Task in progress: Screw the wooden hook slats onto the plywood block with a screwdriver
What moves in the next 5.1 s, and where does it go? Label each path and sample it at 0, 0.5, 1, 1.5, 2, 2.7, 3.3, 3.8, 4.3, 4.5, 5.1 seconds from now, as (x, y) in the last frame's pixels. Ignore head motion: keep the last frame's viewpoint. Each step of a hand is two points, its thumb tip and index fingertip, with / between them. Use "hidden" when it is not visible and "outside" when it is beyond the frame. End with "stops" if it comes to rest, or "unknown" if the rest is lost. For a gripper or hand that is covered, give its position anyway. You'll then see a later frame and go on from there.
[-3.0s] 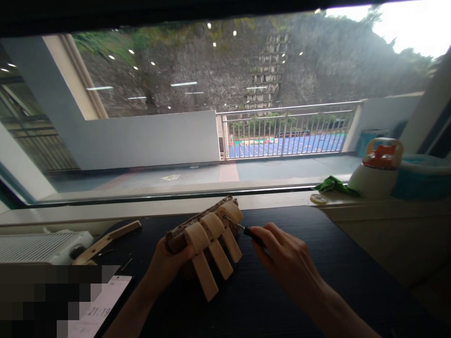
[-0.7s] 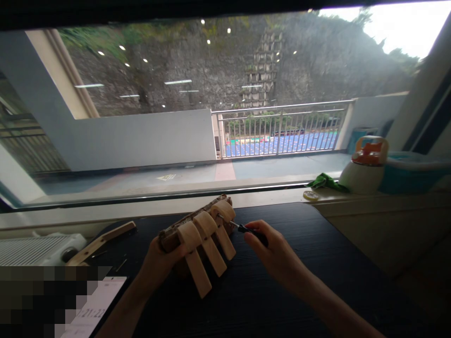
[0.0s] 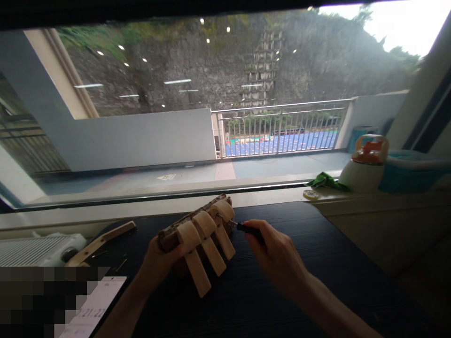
plywood block with three wooden hooks: (199, 241) (199, 242) (199, 241) (199, 242) (199, 241) (199, 241) (199, 241) (197, 241) (204, 250) (207, 252) (207, 256)
left hand: (189, 245)/(189, 232) (189, 245)/(189, 231) (188, 245)/(188, 233) (189, 245)/(189, 234) (189, 245)/(188, 234) (189, 246)/(188, 233) (189, 247)/(188, 234) (188, 242)/(187, 229) (188, 234)/(189, 230) stops
right hand: (251, 235)/(246, 227) (253, 234)/(246, 230) (251, 236)/(247, 228) (251, 236)/(243, 228) (251, 235)/(247, 223) (248, 235)/(244, 229) (248, 239)/(241, 228) (251, 239)/(243, 222) (257, 238)/(255, 228) (258, 239)/(254, 228) (255, 230)/(250, 221)

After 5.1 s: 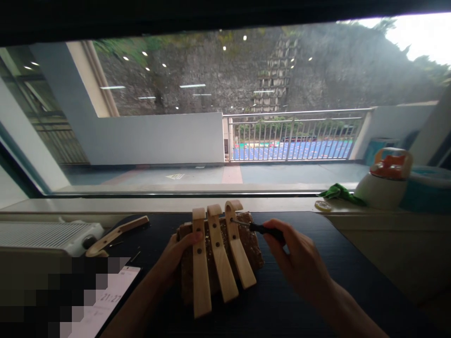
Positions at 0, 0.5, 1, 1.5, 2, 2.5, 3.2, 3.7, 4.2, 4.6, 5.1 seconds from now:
plywood block with three wooden hooks: (218, 255) (229, 268) stops
black-handled screwdriver: (259, 228) (248, 222) (253, 224) (252, 223) stops
left hand: (203, 233)/(206, 232) (214, 239)/(217, 240) (214, 239)/(216, 242) (213, 240)/(213, 242) (213, 241)/(214, 242) stops
right hand: (270, 235)/(265, 226) (245, 222)/(246, 222) (255, 217)/(256, 219) (250, 216)/(255, 218) (250, 220)/(253, 222) (251, 221)/(252, 221) (250, 219)/(249, 221) (249, 215)/(249, 218) (250, 215)/(253, 219) (251, 218)/(253, 221) (250, 217)/(249, 219)

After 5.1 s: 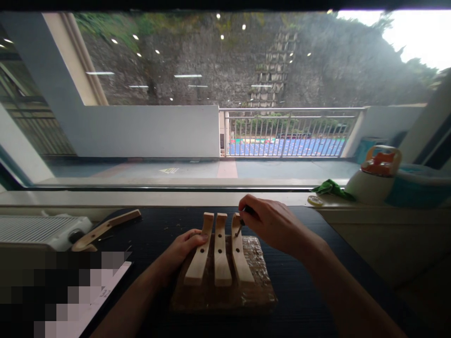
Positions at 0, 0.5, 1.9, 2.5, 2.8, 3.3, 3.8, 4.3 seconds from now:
black-handled screwdriver: (244, 219) (245, 220) (259, 212) (256, 226) (256, 232) (253, 230) (256, 224) (253, 213)
left hand: (209, 237)/(210, 238) (210, 236)/(210, 237) (208, 236)/(211, 237) (209, 236)/(211, 237) (210, 236)/(209, 238) (210, 239)/(210, 240) (211, 239)/(211, 241) (210, 236)/(213, 247)
right hand: (245, 211)/(244, 213) (246, 211)/(246, 214) (258, 207)/(258, 211) (264, 227)/(254, 230) (262, 235)/(249, 237) (255, 233)/(245, 238) (260, 231)/(252, 225) (244, 214)/(251, 214)

